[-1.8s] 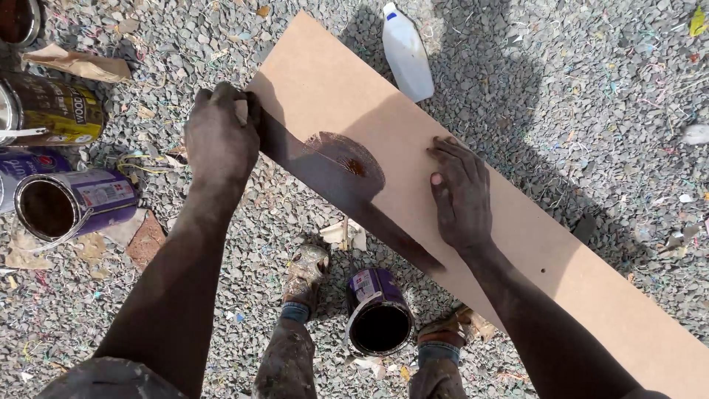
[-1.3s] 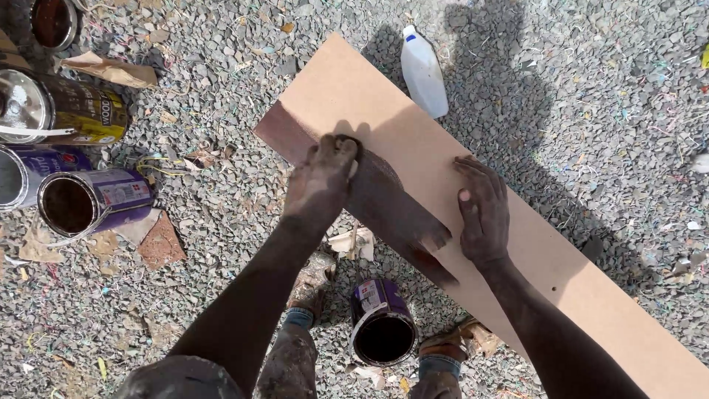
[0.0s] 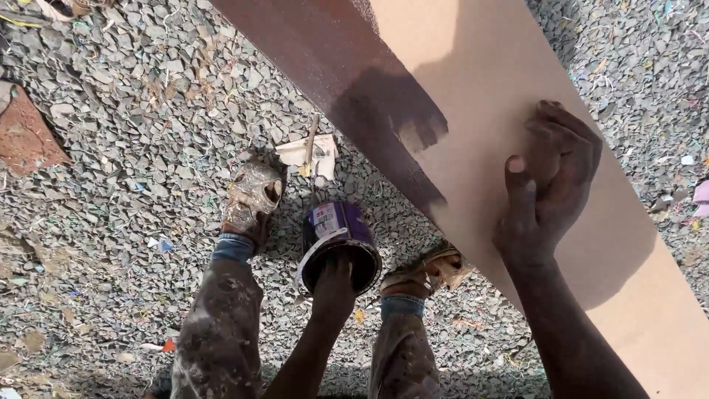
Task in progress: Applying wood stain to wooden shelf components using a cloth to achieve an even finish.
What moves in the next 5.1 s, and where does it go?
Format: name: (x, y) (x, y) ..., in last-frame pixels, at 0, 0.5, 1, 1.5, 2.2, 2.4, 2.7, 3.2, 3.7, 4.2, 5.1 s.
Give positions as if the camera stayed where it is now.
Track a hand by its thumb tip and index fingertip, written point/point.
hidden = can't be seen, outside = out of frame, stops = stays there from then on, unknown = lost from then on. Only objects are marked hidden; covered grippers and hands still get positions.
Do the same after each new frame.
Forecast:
stain-soaked cloth: hidden (345, 293) (312, 10) outside outside (501, 21) (510, 56) (525, 114) outside outside (536, 56)
left hand: (345, 280)/(345, 255) (351, 264)/(359, 278) (340, 43)/(332, 17) outside outside (465, 7)/outside outside (490, 116)/(509, 91) (344, 11)/outside outside (502, 59)/(514, 45)
right hand: (515, 149)/(529, 121) (555, 158)/(571, 120) (579, 71)/(595, 45) (605, 57)/(601, 21) (618, 47)/(598, 17) (614, 48)/(594, 18) (609, 50)/(595, 17) (617, 65)/(601, 19) (602, 77)/(593, 36) stops

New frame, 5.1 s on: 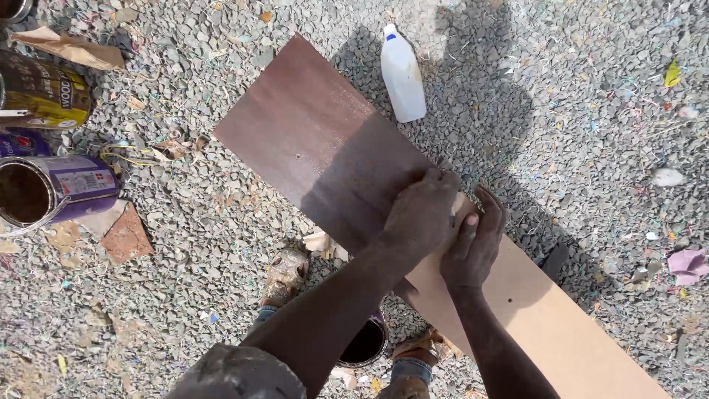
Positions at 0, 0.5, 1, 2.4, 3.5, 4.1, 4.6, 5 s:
stain-soaked cloth: (455, 199) (273, 45) (211, 243) (353, 352) (433, 362) (479, 249) (520, 260) (531, 262)
left hand: (436, 201)/(442, 193) (263, 44)/(258, 42) (207, 231)/(224, 224) (357, 357)/(355, 349) (440, 357)/(429, 321) (467, 261)/(475, 248) (506, 259)/(514, 252) (516, 265)/(519, 254)
right hand: (479, 220)/(477, 194) (472, 219)/(477, 195) (472, 215)/(479, 192) (396, 337)/(392, 330) (588, 337)/(597, 320) (596, 335)/(589, 309) (610, 338)/(599, 307) (609, 342)/(602, 311)

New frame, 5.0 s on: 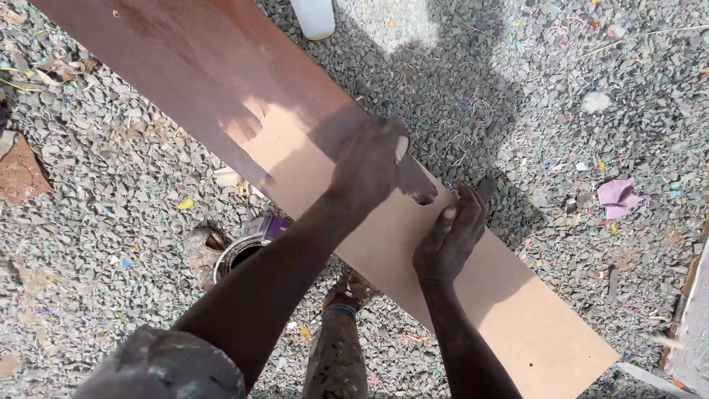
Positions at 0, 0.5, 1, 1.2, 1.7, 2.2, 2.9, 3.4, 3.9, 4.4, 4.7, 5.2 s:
stain-soaked cloth: (400, 146) (270, 79) (266, 43) (450, 192) (141, 9) (253, 293) (263, 286) (338, 234) (379, 273) (377, 227) (263, 108) (303, 145)
left hand: (384, 150)/(387, 138) (263, 100)/(269, 70) (271, 63)/(277, 44) (432, 186)/(439, 170) (144, 16)/(153, 24) (261, 294)/(260, 276) (268, 262)/(278, 272) (317, 233)/(328, 211) (355, 274)/(368, 247) (361, 232)/(364, 213) (250, 121)/(259, 100) (288, 159)/(306, 131)
right hand: (457, 211)/(460, 187) (455, 214)/(460, 193) (462, 221)/(469, 198) (489, 232)/(498, 203) (475, 292)/(499, 269) (297, 306)/(299, 293) (357, 279)/(355, 265) (414, 243)/(435, 228) (429, 258)/(439, 233) (429, 256)/(441, 234) (426, 256)/(440, 234) (425, 252)/(440, 231)

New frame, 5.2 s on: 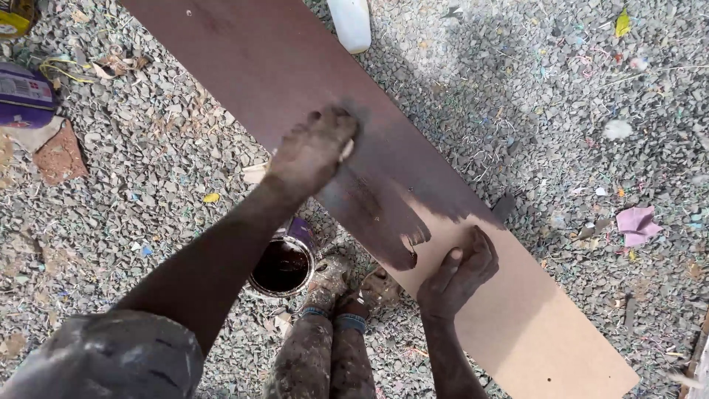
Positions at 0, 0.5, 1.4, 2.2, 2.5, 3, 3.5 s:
stain-soaked cloth: (348, 144) (424, 284) (277, 294) (294, 301) (431, 318) (483, 236) (486, 220)
left hand: (332, 155)/(352, 131) (403, 287)/(420, 258) (292, 292)/(292, 280) (295, 277)/(307, 284) (444, 317)/(439, 316) (469, 248)/(475, 230) (476, 229)/(487, 212)
right hand: (460, 253)/(474, 237) (463, 257)/(475, 236) (359, 306)/(371, 282) (420, 379)/(421, 366) (574, 385)/(581, 372) (582, 333)/(582, 317) (604, 348)/(606, 320)

